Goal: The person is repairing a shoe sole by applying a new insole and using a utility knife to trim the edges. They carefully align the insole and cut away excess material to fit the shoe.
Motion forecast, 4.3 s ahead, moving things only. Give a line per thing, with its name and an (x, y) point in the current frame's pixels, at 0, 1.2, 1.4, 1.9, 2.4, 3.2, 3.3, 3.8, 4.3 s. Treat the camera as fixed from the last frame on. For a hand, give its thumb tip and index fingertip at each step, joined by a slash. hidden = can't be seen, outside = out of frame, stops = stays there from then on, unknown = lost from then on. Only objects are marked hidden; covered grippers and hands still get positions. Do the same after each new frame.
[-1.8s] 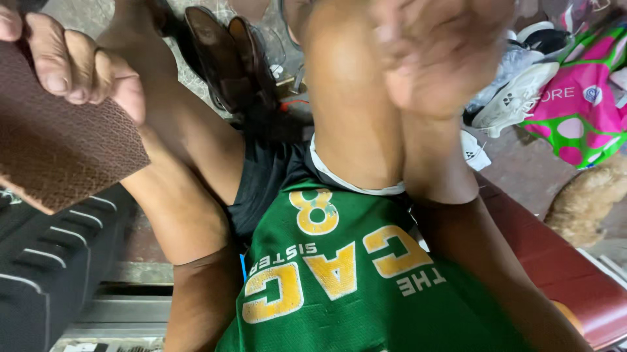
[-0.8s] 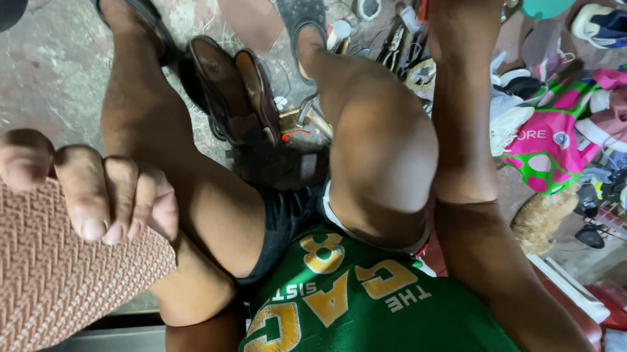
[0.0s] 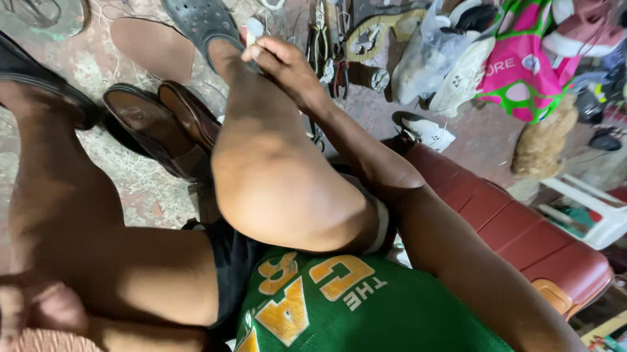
brown rubber half-sole piece: (54, 343) (31, 201) (54, 194) (49, 172) (39, 188) (20, 180) (31, 186) (72, 153) (24, 192)
left hand: outside outside/(9, 116) (7, 124)/(49, 127) outside/(11, 194) outside/(2, 198) outside outside (44, 132)/(51, 130) (159, 113)/(136, 117)
right hand: (255, 56)/(248, 61) (275, 116)/(277, 110) (275, 122)/(277, 118) (277, 128)/(282, 124) (280, 126)/(283, 123) (247, 166)/(239, 124) (173, 227)/(168, 149) (153, 140)/(124, 100) (116, 198)/(84, 163)

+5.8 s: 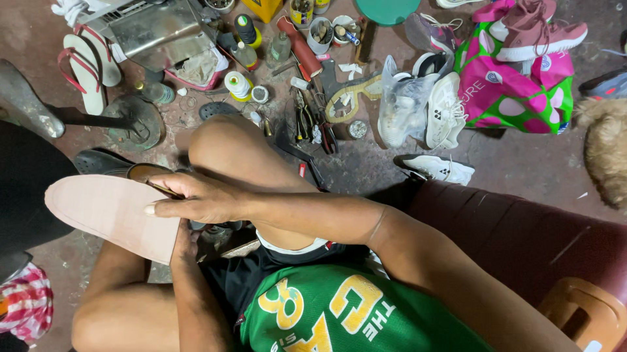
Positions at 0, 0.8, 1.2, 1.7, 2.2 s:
brown rubber half-sole piece: (116, 215) (150, 198) (171, 197) (160, 199) (160, 205)
brown leather dress shoe: (157, 178) (58, 257) (77, 298) (97, 278) (118, 264)
left hand: (177, 200)/(173, 196) (149, 259)/(129, 244) (152, 292)/(127, 264) (148, 304)/(124, 275) (152, 303)/(132, 274)
right hand: (150, 215)/(134, 205) (193, 202)/(180, 177) (191, 204)/(185, 177) (176, 211)/(181, 190) (175, 215)/(180, 194)

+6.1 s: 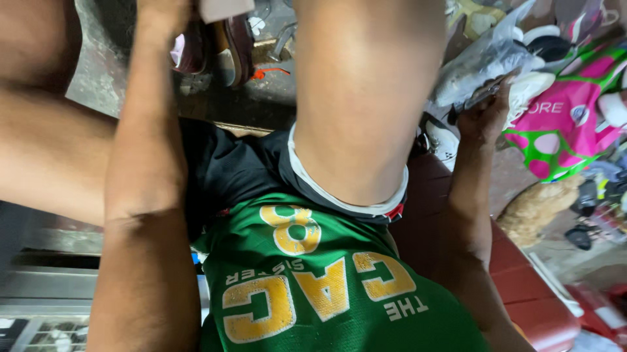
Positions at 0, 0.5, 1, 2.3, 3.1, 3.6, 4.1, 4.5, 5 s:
brown leather dress shoe: (189, 47) (179, 49) (160, 53) (66, 157) (194, 219) (257, 204) (217, 185) (217, 180) (224, 178)
metal utility knife: (490, 90) (527, 90) (484, 139) (322, 190) (367, 144) (340, 170) (319, 189) (305, 202) (298, 192)
right hand: (516, 73)/(501, 80) (575, 61)/(535, 70) (534, 123)/(482, 133) (295, 245)/(301, 148) (334, 207)/(325, 97) (342, 132)/(334, 75) unknown

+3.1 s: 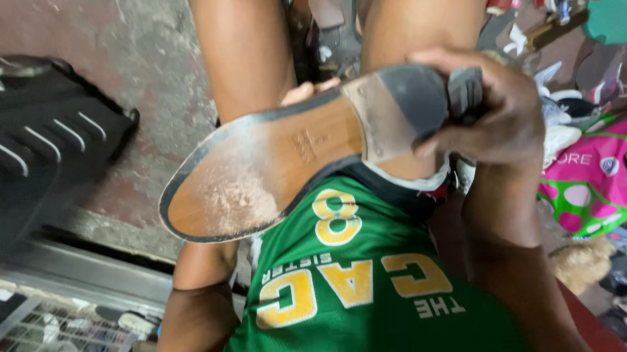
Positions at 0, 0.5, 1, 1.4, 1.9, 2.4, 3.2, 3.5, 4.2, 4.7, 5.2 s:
brown leather dress shoe: (299, 152) (341, 160) (311, 139) (312, 135) (316, 136) (295, 134) (288, 114) stops
metal utility knife: (465, 93) (433, 121) (406, 144) (387, 159) (378, 153) (366, 161) (345, 170) (335, 151) (322, 146) stops
left hand: (297, 172)/(293, 77) (285, 174)/(316, 109) (278, 166)/(285, 76) (286, 162)/(275, 69) (292, 163)/(274, 79) (285, 155)/(251, 106) (303, 164)/(298, 163) (271, 142)/(269, 134) (298, 151)/(291, 135) (299, 152)/(292, 133) (274, 134)/(281, 132)
right hand: (424, 152)/(433, 57) (432, 97)/(428, 57) unknown

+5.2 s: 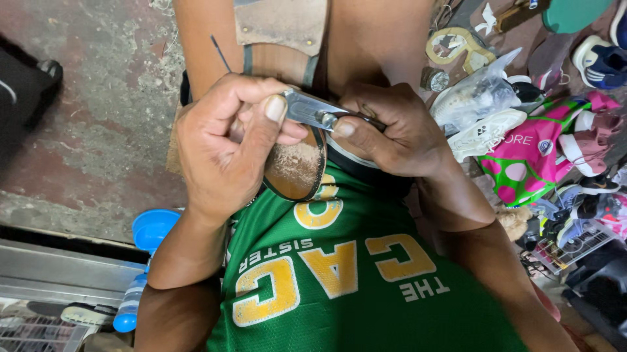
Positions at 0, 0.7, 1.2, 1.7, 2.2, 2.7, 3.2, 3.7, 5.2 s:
brown leather dress shoe: (284, 73) (284, 73) (284, 73) (284, 73) (284, 73) (284, 73) (304, 89) (311, 19) (284, 64)
metal utility knife: (328, 115) (317, 105) (319, 98) (313, 101) (342, 114) (438, 81) (443, 83) (457, 116) (347, 93)
left hand: (275, 101)/(282, 100) (280, 95)/(283, 100) (285, 85)/(286, 96) (278, 83)/(280, 92) (286, 87)/(289, 97) (258, 85)/(325, 53) (275, 83)/(310, 33) (273, 115)/(203, 11) (241, 43)/(229, 45)
right hand: (339, 126)/(347, 127) (327, 128)/(340, 110) (321, 120)/(337, 103) (331, 111)/(340, 98) (338, 130)/(367, 85) (443, 89)/(425, 84) (459, 82)/(447, 52) (479, 129)/(463, 104) (326, 153)/(345, 53)

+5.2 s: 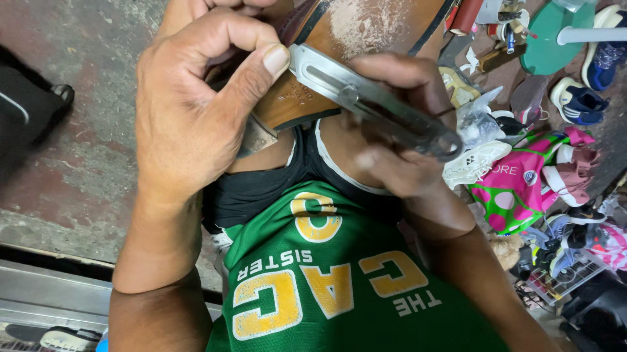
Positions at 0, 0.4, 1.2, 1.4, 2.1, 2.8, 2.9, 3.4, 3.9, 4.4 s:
brown leather dress shoe: (318, 73) (308, 91) (307, 88) (301, 97) (291, 97) (293, 97) (293, 93) stops
metal utility knife: (372, 100) (384, 52) (430, 79) (416, 80) (385, 102) (375, 102) (371, 100) (366, 96) (361, 98) (356, 97)
left hand: (284, 53)/(272, 55) (308, 144)/(250, 38) (258, 168)/(231, 76) (252, 165)/(235, 78) (240, 161)/(225, 79) (254, 157)/(227, 79) (254, 157)/(227, 77) (243, 159)/(224, 78) (242, 162)/(222, 83) (240, 159)/(222, 84)
right hand: (351, 153)/(368, 68) (386, 50)/(374, 20) (389, 78)/(417, 35) (368, 75)/(379, 32) (328, 84)/(347, 63) (321, 84)/(341, 66) (319, 84)/(340, 65) (309, 81)/(333, 62) (304, 82)/(327, 64) (302, 81)/(325, 63)

